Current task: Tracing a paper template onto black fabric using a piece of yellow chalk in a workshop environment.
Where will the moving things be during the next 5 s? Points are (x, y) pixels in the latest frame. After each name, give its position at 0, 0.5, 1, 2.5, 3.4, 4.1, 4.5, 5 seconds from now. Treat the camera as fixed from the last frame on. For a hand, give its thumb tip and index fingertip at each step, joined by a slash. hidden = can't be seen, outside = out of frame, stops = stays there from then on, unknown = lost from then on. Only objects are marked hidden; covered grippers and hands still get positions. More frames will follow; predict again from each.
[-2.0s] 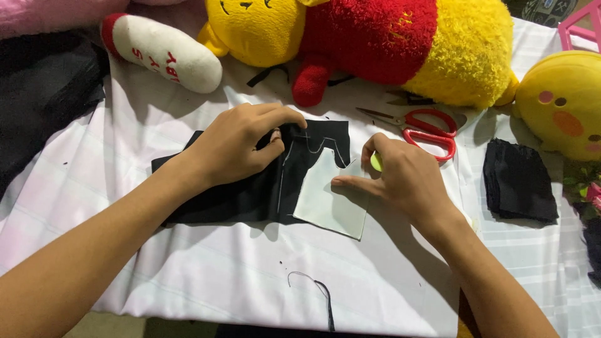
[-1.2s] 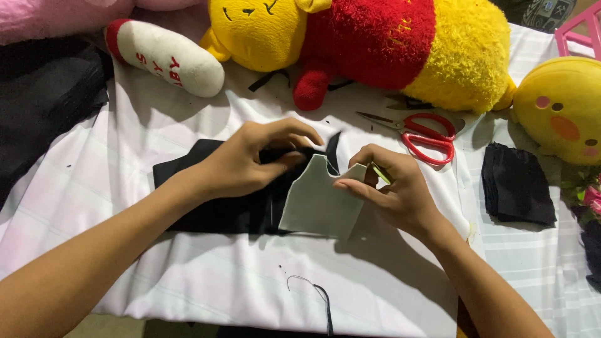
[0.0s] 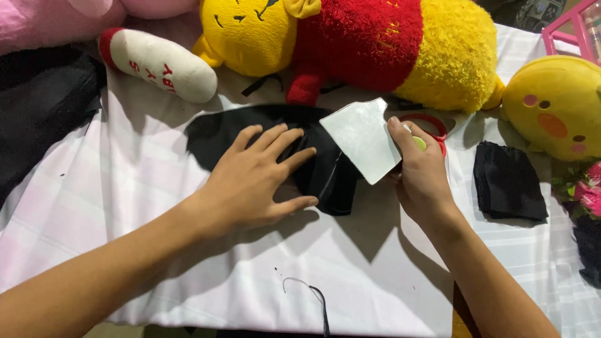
white paper template: (362, 138) (372, 191) (340, 210) (336, 252) (338, 210) (351, 215) (359, 168) (332, 181)
chalk-marked black fabric strip: (282, 155) (290, 159) (291, 188) (294, 196) (291, 209) (296, 220) (310, 213) (312, 223)
yellow tailor's chalk: (419, 144) (385, 182) (388, 175) (369, 211) (376, 179) (380, 175) (382, 169) (383, 161)
left hand: (312, 201)/(310, 147) (306, 188)/(301, 133) (293, 237)/(308, 176) (291, 209)/(320, 163) (288, 236)/(329, 152) (280, 256)/(328, 175) (294, 226)/(322, 145) (282, 177)/(318, 141)
right hand: (397, 122)/(380, 129) (370, 149)/(336, 151) (357, 171)/(352, 180) (340, 214)/(319, 218) (351, 173)/(338, 187) (357, 174)/(345, 192) (387, 137)/(362, 128) (351, 155)/(352, 165)

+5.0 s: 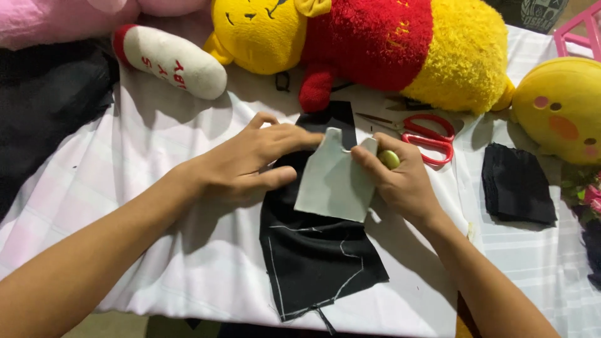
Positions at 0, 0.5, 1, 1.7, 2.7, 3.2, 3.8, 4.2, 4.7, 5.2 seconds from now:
white paper template: (337, 180) (321, 181) (322, 175) (320, 185) (319, 185) (320, 189) (318, 196) (317, 197) (315, 194) (317, 187)
chalk-marked black fabric strip: (317, 222) (317, 222) (315, 217) (309, 226) (316, 222) (315, 225) (315, 233) (315, 234) (312, 233) (314, 224)
yellow tailor's chalk: (389, 160) (367, 172) hidden hidden (359, 182) (362, 178) (358, 179) (361, 177) (363, 174) (364, 171)
left hand: (288, 175)/(324, 140) (303, 213)/(329, 137) (301, 197)/(318, 140) (298, 206)/(320, 154) (298, 215)/(322, 153) (305, 194)/(328, 145) (303, 210)/(327, 145) (304, 215)/(325, 139) (304, 211)/(331, 164) (307, 209)/(329, 175)
right hand: (357, 154)/(357, 164) (347, 157)/(340, 139) (316, 227)/(350, 222) (306, 237)/(336, 229) (339, 172)/(342, 143) (345, 163)/(352, 140) (342, 166)/(351, 139) (341, 167)/(353, 140) (344, 164)/(355, 141) (347, 161)/(356, 148)

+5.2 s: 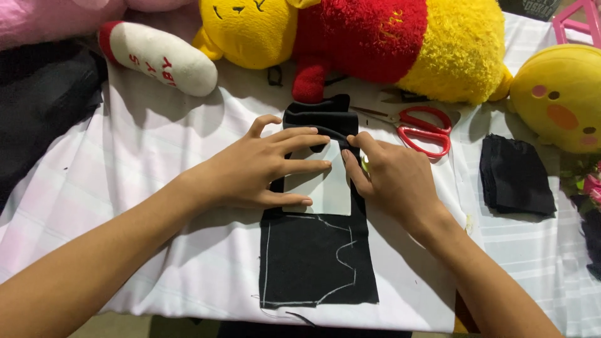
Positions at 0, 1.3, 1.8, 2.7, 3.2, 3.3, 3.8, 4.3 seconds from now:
white paper template: (317, 180) (316, 180) (315, 180) (318, 193) (325, 208) (323, 211) (312, 209) (289, 161)
chalk-marked black fabric strip: (316, 218) (316, 215) (314, 215) (314, 227) (287, 214) (285, 212) (287, 222) (289, 196)
yellow tailor's chalk: (365, 163) (375, 166) (376, 169) (366, 191) (365, 186) (365, 188) (365, 199) (368, 191)
left hand: (308, 203)/(329, 169) (308, 197)/(328, 171) (306, 203)/(328, 174) (303, 174)/(310, 140) (291, 153)/(289, 145) (278, 139)/(278, 130) (309, 217)/(326, 176) (288, 166)/(296, 112)
right hand: (348, 153)/(357, 140) (355, 157)/(352, 139) (354, 163)/(347, 142) (342, 182)/(350, 174) (333, 194)/(345, 157) (332, 193)/(349, 167) (334, 201)/(344, 187) (349, 192)/(354, 185)

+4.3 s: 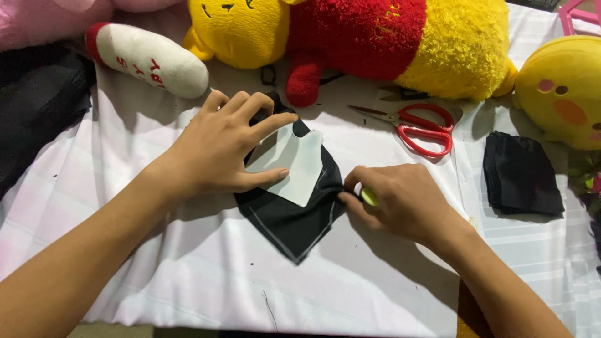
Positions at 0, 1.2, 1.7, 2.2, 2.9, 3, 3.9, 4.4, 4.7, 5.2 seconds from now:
white paper template: (287, 165) (322, 189) (318, 190) (303, 188) (299, 189) stops
chalk-marked black fabric strip: (286, 203) (282, 184) (296, 181) (305, 183) stops
yellow tailor's chalk: (369, 196) hidden (368, 200) (372, 185) (374, 185) (373, 185) (333, 130) (336, 134) stops
left hand: (285, 171)/(293, 116) (271, 149)/(265, 139) (307, 214)/(311, 170) (296, 208)/(327, 172) (294, 216)/(317, 181) (294, 216)/(318, 181) (293, 215)/(313, 177) stops
right hand: (349, 197)/(354, 190) (361, 172)/(370, 134) (332, 200)/(342, 184) (357, 176)/(351, 146) (356, 176)/(352, 146) (356, 177)/(352, 147) (326, 135)/(327, 132) (329, 136)/(332, 125) (329, 135)/(336, 126) (337, 137)/(337, 120)

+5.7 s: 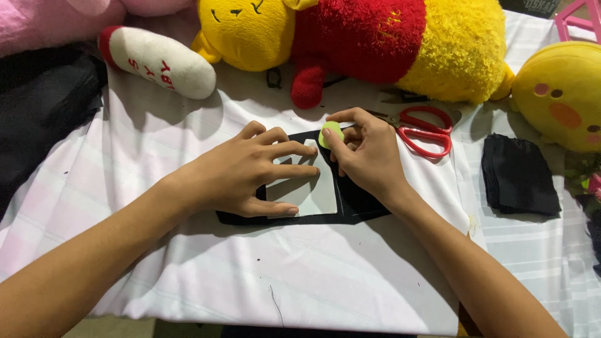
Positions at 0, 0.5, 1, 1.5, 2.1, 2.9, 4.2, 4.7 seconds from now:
right hand: (327, 134)/(327, 124) (322, 135)/(324, 121) (326, 138)/(323, 120) (326, 135)/(325, 119) (327, 137)/(326, 121) (326, 140)/(330, 122) (326, 137)/(332, 119) (333, 138)/(340, 120)

